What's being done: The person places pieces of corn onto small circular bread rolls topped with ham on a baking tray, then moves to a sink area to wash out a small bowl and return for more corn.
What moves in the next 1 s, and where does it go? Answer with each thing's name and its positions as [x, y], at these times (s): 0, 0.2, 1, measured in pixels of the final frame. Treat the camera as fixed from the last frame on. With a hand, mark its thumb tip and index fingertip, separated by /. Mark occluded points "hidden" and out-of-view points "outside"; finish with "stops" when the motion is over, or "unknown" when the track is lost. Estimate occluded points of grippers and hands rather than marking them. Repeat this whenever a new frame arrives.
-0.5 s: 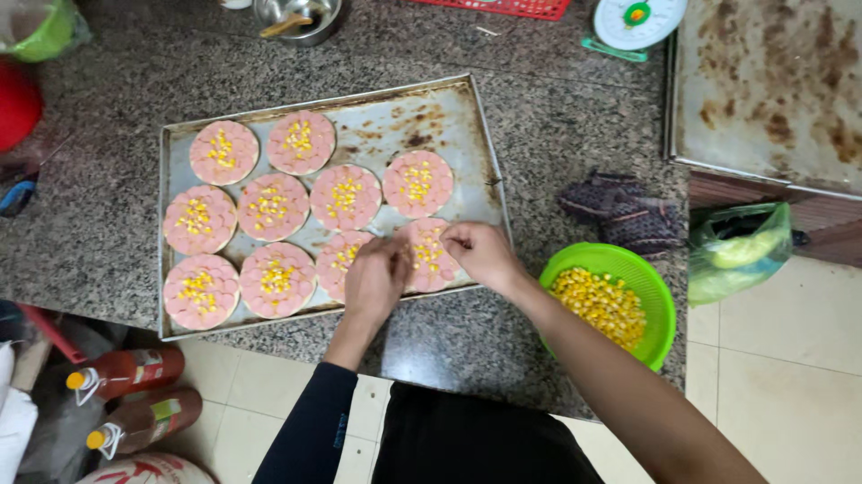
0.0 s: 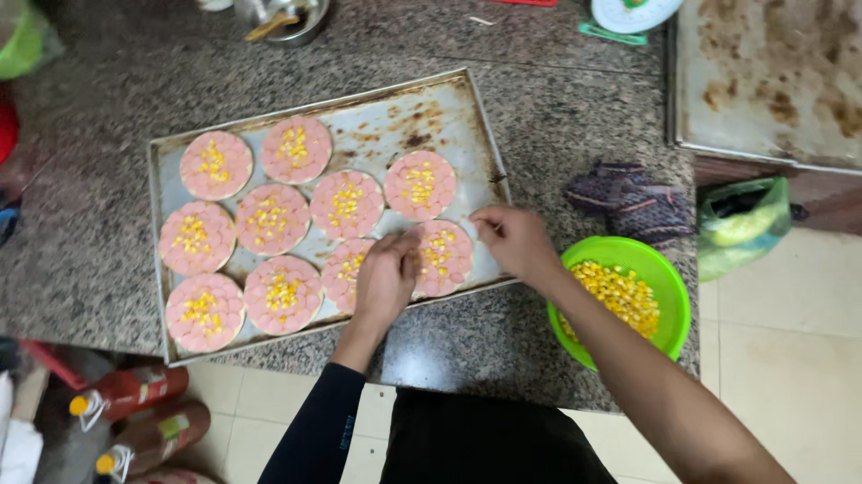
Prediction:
green plastic colander of corn: [620, 301] [620, 301] [433, 247]
left hand: [411, 256]/[417, 238] [477, 243]/[481, 235] [363, 266]/[335, 225]
right hand: [479, 229]/[472, 221] [579, 222]/[581, 213] [495, 180]/[483, 193]

